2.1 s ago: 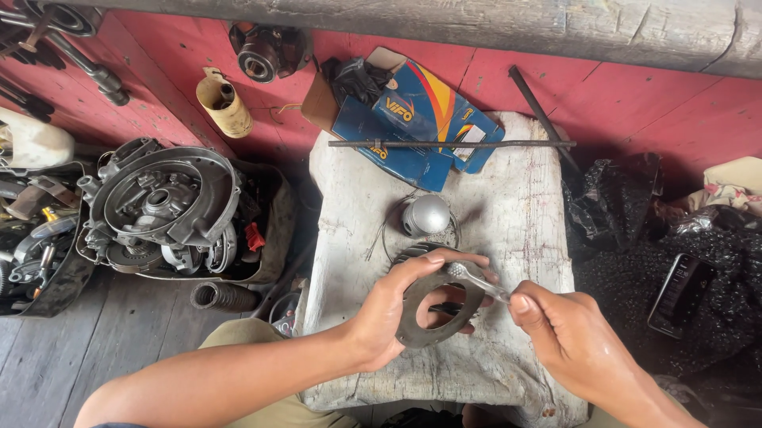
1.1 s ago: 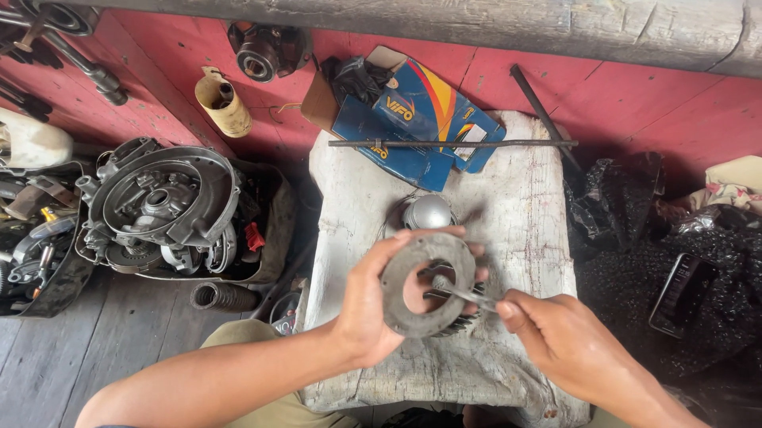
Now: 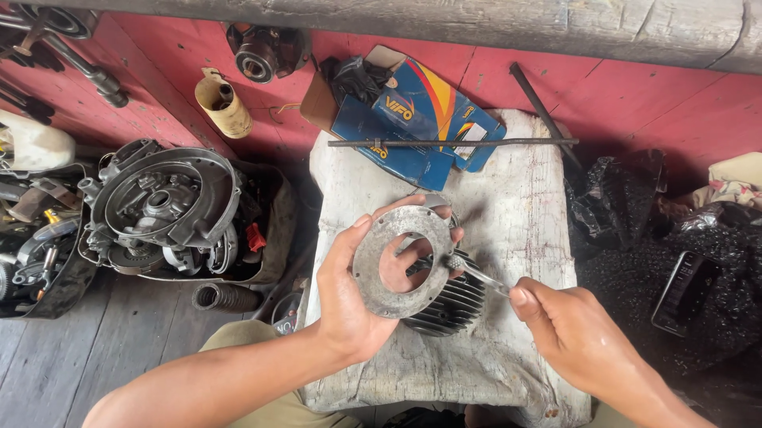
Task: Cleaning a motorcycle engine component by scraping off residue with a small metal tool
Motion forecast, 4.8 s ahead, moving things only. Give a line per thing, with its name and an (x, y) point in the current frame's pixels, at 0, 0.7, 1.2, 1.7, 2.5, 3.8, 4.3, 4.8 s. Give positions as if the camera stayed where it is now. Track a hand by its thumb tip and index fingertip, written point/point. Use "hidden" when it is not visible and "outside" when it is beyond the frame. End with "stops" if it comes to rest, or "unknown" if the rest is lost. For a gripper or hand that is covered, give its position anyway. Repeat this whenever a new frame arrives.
small silvery scrubbing brush: (486, 279) (483, 285) (460, 320) (469, 304) (483, 288) (480, 289) (471, 302) (457, 319)
right hand: (514, 297)/(541, 324) (511, 302)/(520, 330) (486, 329)/(498, 345) (496, 314)/(495, 333) (511, 305)/(533, 327) (508, 306)/(517, 329) (502, 315)/(521, 342) (487, 331)/(507, 352)

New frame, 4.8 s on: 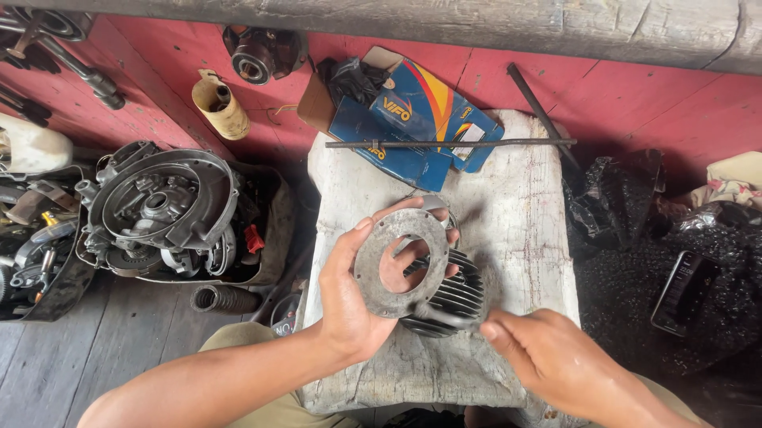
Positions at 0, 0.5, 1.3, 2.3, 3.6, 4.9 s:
flat gray metal ring plate: (401, 264) (401, 263) (412, 272) (436, 314) (411, 272) (423, 292)
small silvery scrubbing brush: (455, 320) (481, 290) (493, 272) (474, 294) (448, 325) (494, 274)
left hand: (370, 222)/(418, 205) (368, 224)/(419, 205) (385, 228)/(436, 215) (436, 267)/(480, 271) (387, 229)/(440, 217) (415, 251)/(465, 243)
right hand: (485, 331)/(505, 352) (508, 307)/(528, 330) (520, 291)/(542, 323) (497, 307)/(511, 339) (477, 334)/(495, 352) (522, 295)/(533, 321)

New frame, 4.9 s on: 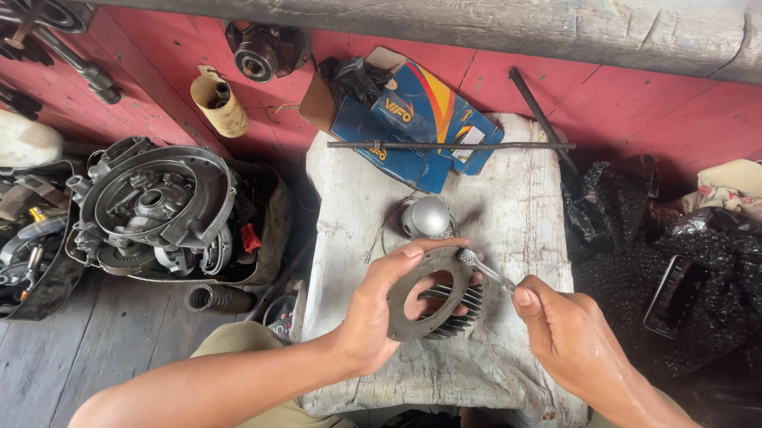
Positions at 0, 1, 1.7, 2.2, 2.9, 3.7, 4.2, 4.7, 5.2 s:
flat gray metal ring plate: (427, 294) (442, 321) (406, 264) (421, 283) (484, 302) (437, 290) (440, 298) (442, 305) (442, 306)
small silvery scrubbing brush: (494, 276) (447, 334) (462, 316) (492, 333) (593, 356) (506, 281) (493, 285) (443, 332) (470, 301)
left hand: (420, 252)/(468, 245) (453, 278)/(495, 287) (376, 223)/(433, 205) (397, 238)/(444, 219) (435, 261)/(476, 277) (415, 245)/(476, 231) (423, 247)/(486, 246) (434, 260)/(488, 260) (433, 260)/(490, 258)
right hand: (523, 297)/(532, 323) (480, 345)/(482, 343) (496, 328)/(510, 327) (466, 359)/(494, 329) (545, 324)/(551, 320) (531, 294)/(521, 297) (514, 304)/(508, 320) (475, 342)/(478, 343) (500, 313)/(508, 327)

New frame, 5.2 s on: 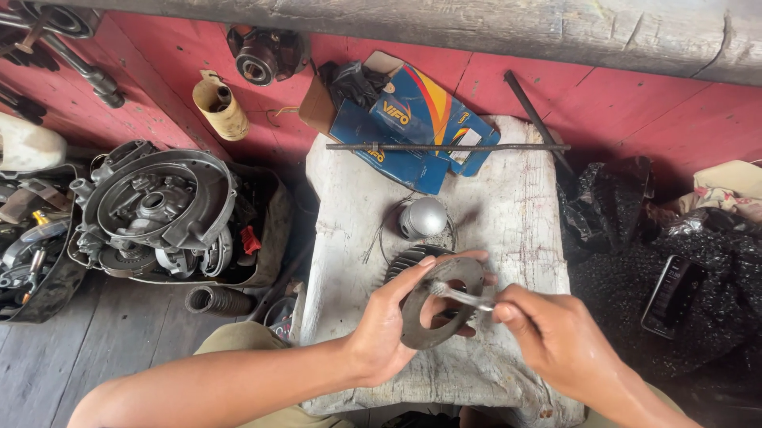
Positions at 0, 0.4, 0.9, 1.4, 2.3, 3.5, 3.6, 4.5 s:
flat gray metal ring plate: (441, 303) (409, 264) (401, 258) (406, 260) stops
small silvery scrubbing brush: (469, 300) (462, 311) (467, 302) (450, 323) (482, 281) (470, 309) (461, 320) (479, 284)
left hand: (431, 258)/(487, 256) (370, 223)/(436, 207) (361, 219)/(423, 202) (367, 220)/(428, 201) stops
right hand: (498, 311)/(506, 325) (490, 320)/(502, 331) (492, 316)/(498, 331) (481, 335)/(486, 338) (513, 301)/(527, 318) (494, 323)/(502, 337) (489, 334)/(498, 339) (509, 304)/(523, 324)

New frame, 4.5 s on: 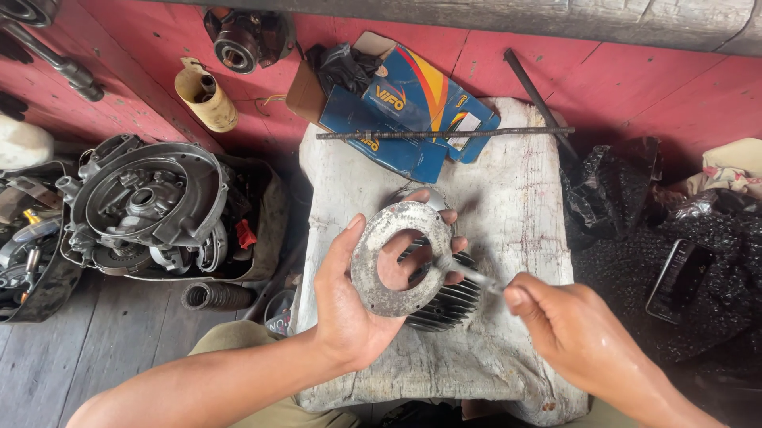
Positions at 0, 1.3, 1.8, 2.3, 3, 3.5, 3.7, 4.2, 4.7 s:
small silvery scrubbing brush: (477, 277) (455, 310) (477, 280) (450, 314) (451, 320) (482, 269) (453, 318) (480, 275) (473, 289)
left hand: (360, 217)/(425, 197) (362, 221)/(423, 199) (362, 221)/(423, 199) (362, 221)/(425, 201) (368, 221)/(433, 203) (366, 221)/(428, 200) (368, 222)/(429, 204) (376, 224)/(439, 207) (362, 219)/(421, 200)
right hand: (509, 298)/(524, 318) (486, 325)/(502, 334) (507, 302)/(519, 319) (484, 329)/(497, 339) (479, 332)/(484, 341) (515, 292)/(527, 315) (482, 327)/(483, 334) (512, 298)/(521, 311) (508, 309)/(505, 317)

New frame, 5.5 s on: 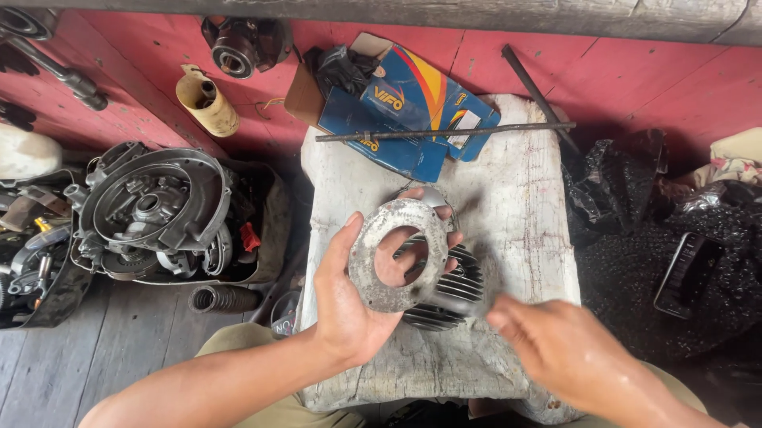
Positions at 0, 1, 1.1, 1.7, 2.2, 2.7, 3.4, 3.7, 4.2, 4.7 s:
flat gray metal ring plate: (398, 256) (398, 258) (395, 255) (400, 259) (398, 260) (399, 259) (401, 260) (399, 258) (398, 261) (427, 291)
small silvery scrubbing brush: (463, 306) (445, 318) (477, 277) (472, 293) (451, 315) (485, 269) (484, 272) (477, 277) (459, 308) (439, 319)
left hand: (360, 216)/(416, 196) (360, 218)/(418, 200) (355, 214)/(415, 196) (362, 219)/(421, 203) (361, 220)/(420, 201) (362, 218)/(423, 200) (363, 220)/(424, 201) (359, 219)/(421, 201) (362, 222)/(420, 203) (406, 250)/(461, 240)
right hand: (494, 320)/(494, 321) (481, 330)/(479, 323) (512, 298)/(523, 311) (505, 309)/(510, 324) (485, 330)/(492, 334) (520, 291)/(535, 307) (515, 295)/(528, 312) (509, 300)/(527, 315) (486, 320)/(485, 332) (473, 335)/(485, 334)

